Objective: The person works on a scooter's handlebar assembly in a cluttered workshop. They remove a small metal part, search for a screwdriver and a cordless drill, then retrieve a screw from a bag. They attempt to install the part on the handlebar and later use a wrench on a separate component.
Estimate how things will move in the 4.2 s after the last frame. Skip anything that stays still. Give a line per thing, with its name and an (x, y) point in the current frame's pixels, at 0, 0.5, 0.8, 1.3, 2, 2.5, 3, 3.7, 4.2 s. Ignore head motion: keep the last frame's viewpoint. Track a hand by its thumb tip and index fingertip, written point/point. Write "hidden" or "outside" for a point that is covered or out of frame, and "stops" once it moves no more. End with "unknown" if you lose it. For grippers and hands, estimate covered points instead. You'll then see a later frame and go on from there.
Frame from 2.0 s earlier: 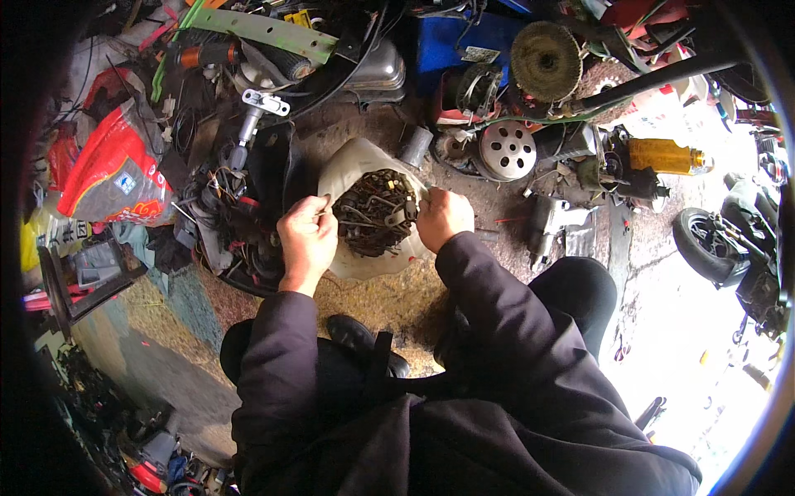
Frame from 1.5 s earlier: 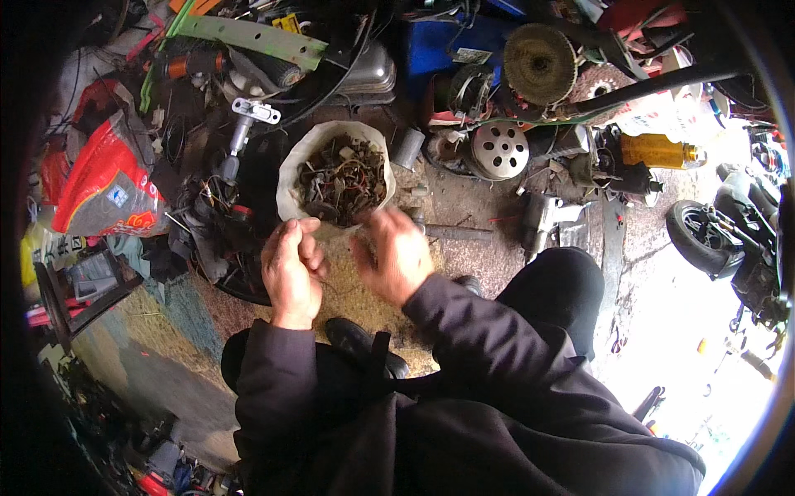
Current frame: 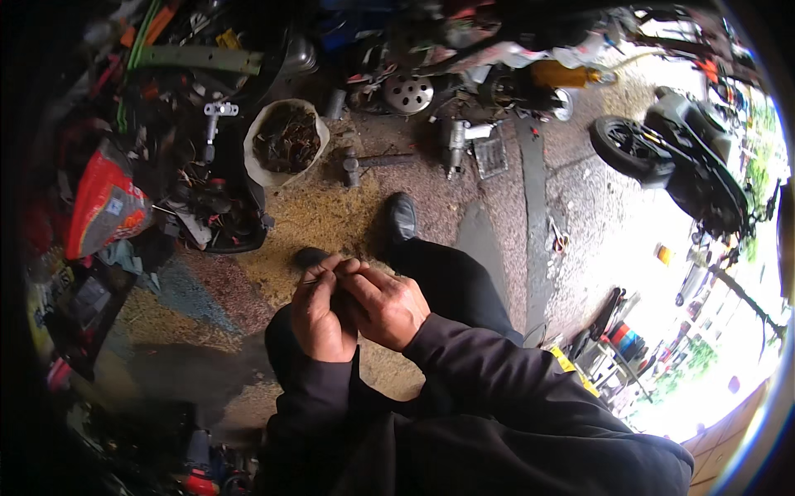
small metal bolt: hidden (583, 432) (661, 420) (707, 404) (713, 330) (733, 285) (740, 248) hidden hidden
left hand: (325, 274)/(334, 259) (580, 431)/(591, 427) (675, 441)/(681, 432) (702, 411)/(701, 407) (711, 334)/(711, 331) (731, 288)/(732, 286) (738, 251)/(739, 249) (733, 208)/(732, 206) (734, 204)/(734, 204)
right hand: (349, 303)/(343, 279) (559, 468)/(588, 443) (663, 457)/(671, 447) (694, 420)/(698, 415) (670, 396)/(670, 395) (684, 360)/(685, 357) (700, 341)/(700, 338) (725, 287)/(725, 284) (734, 268)/(734, 265)

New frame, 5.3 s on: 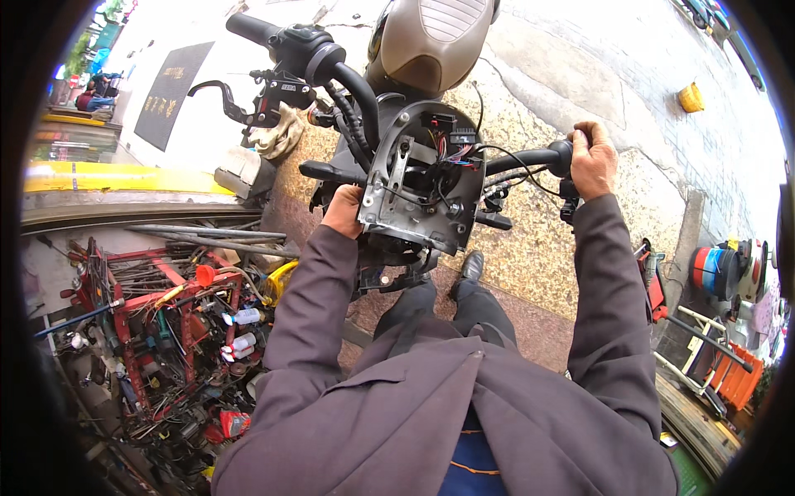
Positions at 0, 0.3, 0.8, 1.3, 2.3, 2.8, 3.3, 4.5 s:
left hand: (380, 199)/(382, 192) (377, 203)/(380, 195) (379, 206)/(382, 185) (378, 197)/(385, 185) (375, 203)/(376, 193) (373, 205)/(372, 193) (374, 206)/(371, 197) (385, 258)/(398, 206)
right hand: (579, 129)/(577, 126) (574, 122)/(572, 119) (562, 108)/(560, 104) (557, 101)/(555, 97) (554, 101)/(552, 96) (554, 101)/(552, 96) (553, 100)/(552, 96) (418, 237)/(416, 235)

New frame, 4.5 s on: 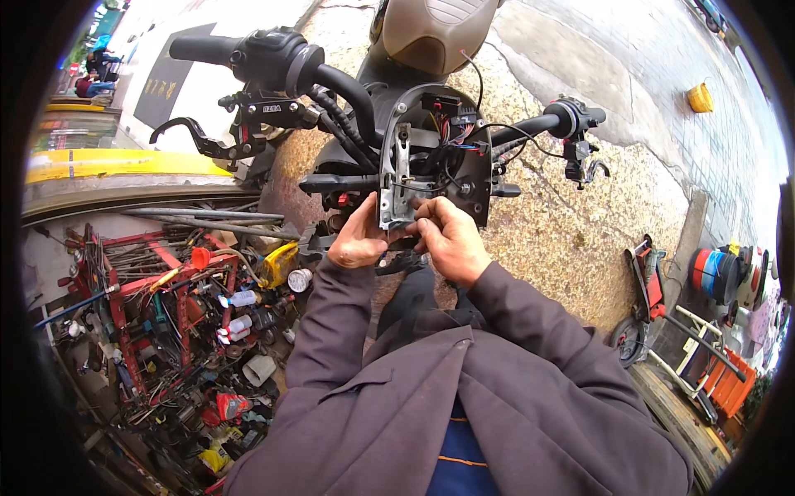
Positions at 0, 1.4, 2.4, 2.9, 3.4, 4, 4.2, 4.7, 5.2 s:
scooter handlebar assembly with open housing: (435, 159) (439, 155) (438, 154) (438, 154) (438, 154) (440, 151) (445, 145) (461, 143) (471, 151)
left hand: (383, 245)/(399, 190) (402, 202)/(404, 192) (402, 202)/(403, 194) (403, 201)/(405, 195) (404, 201)/(403, 192) (408, 202)/(407, 193) (419, 199)/(414, 188) (447, 200)/(420, 173) (453, 216)/(423, 179)
right hand: (419, 223)/(416, 221) (416, 180)/(417, 173) (419, 199)/(429, 180) (432, 196)/(429, 176) (431, 191)/(427, 174) (418, 186)/(427, 177) (419, 172)/(432, 173) (445, 167)/(454, 167) (471, 163)/(478, 166)

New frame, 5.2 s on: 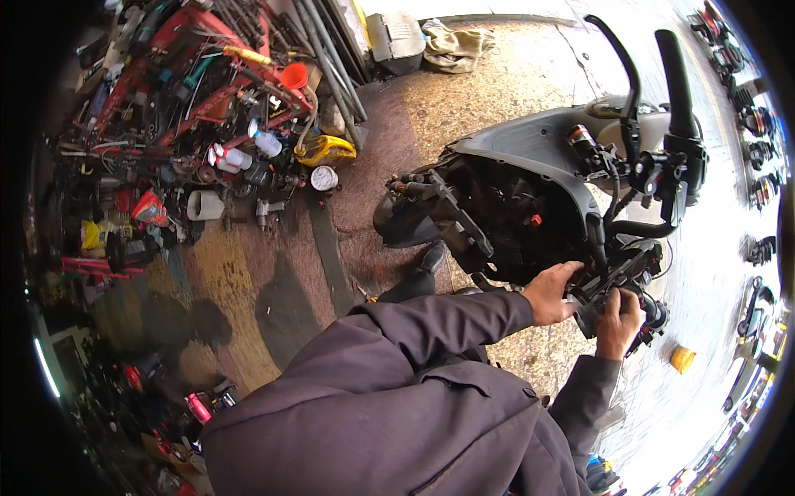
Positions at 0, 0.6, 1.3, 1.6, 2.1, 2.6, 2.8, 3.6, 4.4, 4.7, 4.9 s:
scooter handlebar assembly with open housing: (617, 283) (636, 262) stops
left hand: (572, 305)/(579, 264) (486, 345)/(490, 332) (324, 349)/(327, 346) (267, 325)/(269, 321) (189, 228)/(190, 220) (110, 157)/(113, 151) (98, 136)/(99, 128) (107, 65)/(104, 64) (112, 69)/(112, 61) (118, 90)/(119, 85) (110, 96)/(110, 95)
right hand: (614, 290)/(612, 295) (473, 345)/(475, 347) (280, 339)/(291, 338) (223, 318)/(231, 315) (162, 231)/(167, 223) (170, 174)/(177, 170) (165, 160)/(170, 156) (188, 146)/(195, 144) (192, 153)/(200, 150) (191, 152)/(198, 149) (185, 149)/(191, 145)

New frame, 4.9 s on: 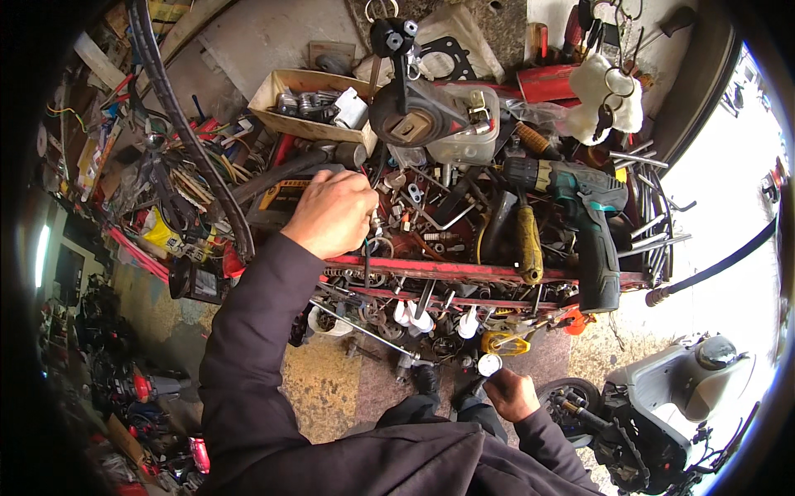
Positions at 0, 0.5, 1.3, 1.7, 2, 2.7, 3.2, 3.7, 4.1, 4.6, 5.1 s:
small spool of solder wire: (374, 213) (355, 206) (349, 200) (349, 195) (340, 191) (334, 182) (367, 203) (402, 224) stops
left hand: (364, 216)/(363, 211) (350, 220)/(356, 202) (354, 211)/(350, 198) (353, 207)/(346, 196) (352, 203)/(341, 194) (346, 195)/(335, 191) (343, 193)/(337, 191) (361, 222)/(361, 213) (347, 166)/(343, 157) (400, 188)/(405, 158) (374, 212)/(383, 196)
right hand: (485, 388)/(491, 383) (454, 305)/(447, 295) (488, 273)/(483, 248) (446, 248)/(443, 237) (440, 208)/(432, 198) (375, 270)/(392, 244) (389, 279)/(400, 243) (388, 283)/(399, 264) stops

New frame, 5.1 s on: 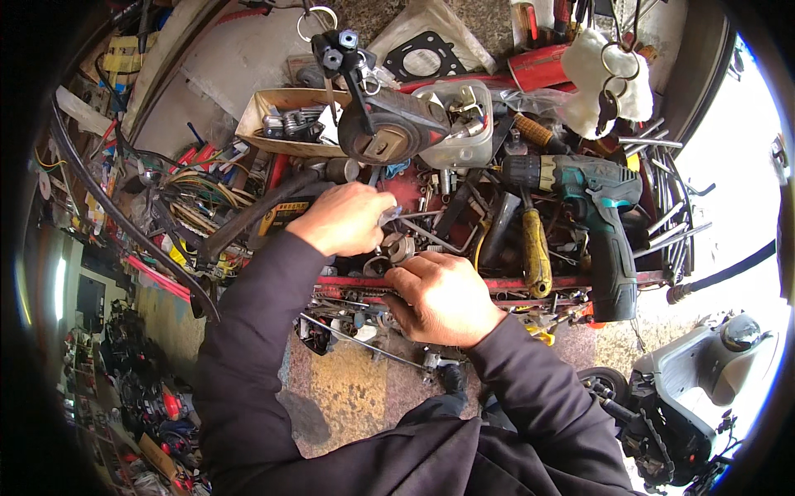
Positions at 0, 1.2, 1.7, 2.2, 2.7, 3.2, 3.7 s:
clear plastic box of parts: (457, 126) (457, 126) (457, 126) (460, 124) (310, 89) (304, 92) (309, 87)
left hand: (373, 226)/(382, 208) (404, 197)/(420, 182) (411, 155)/(408, 137) (431, 155)/(426, 144) (326, 96)/(309, 92) (305, 110)/(284, 90) (365, 190)/(354, 184)
right hand: (393, 299)/(404, 286) (396, 302)/(397, 281) (396, 301)/(402, 284) (396, 299)/(399, 279) (396, 300)/(399, 280) (398, 297)/(399, 277) (613, 231)/(630, 212)

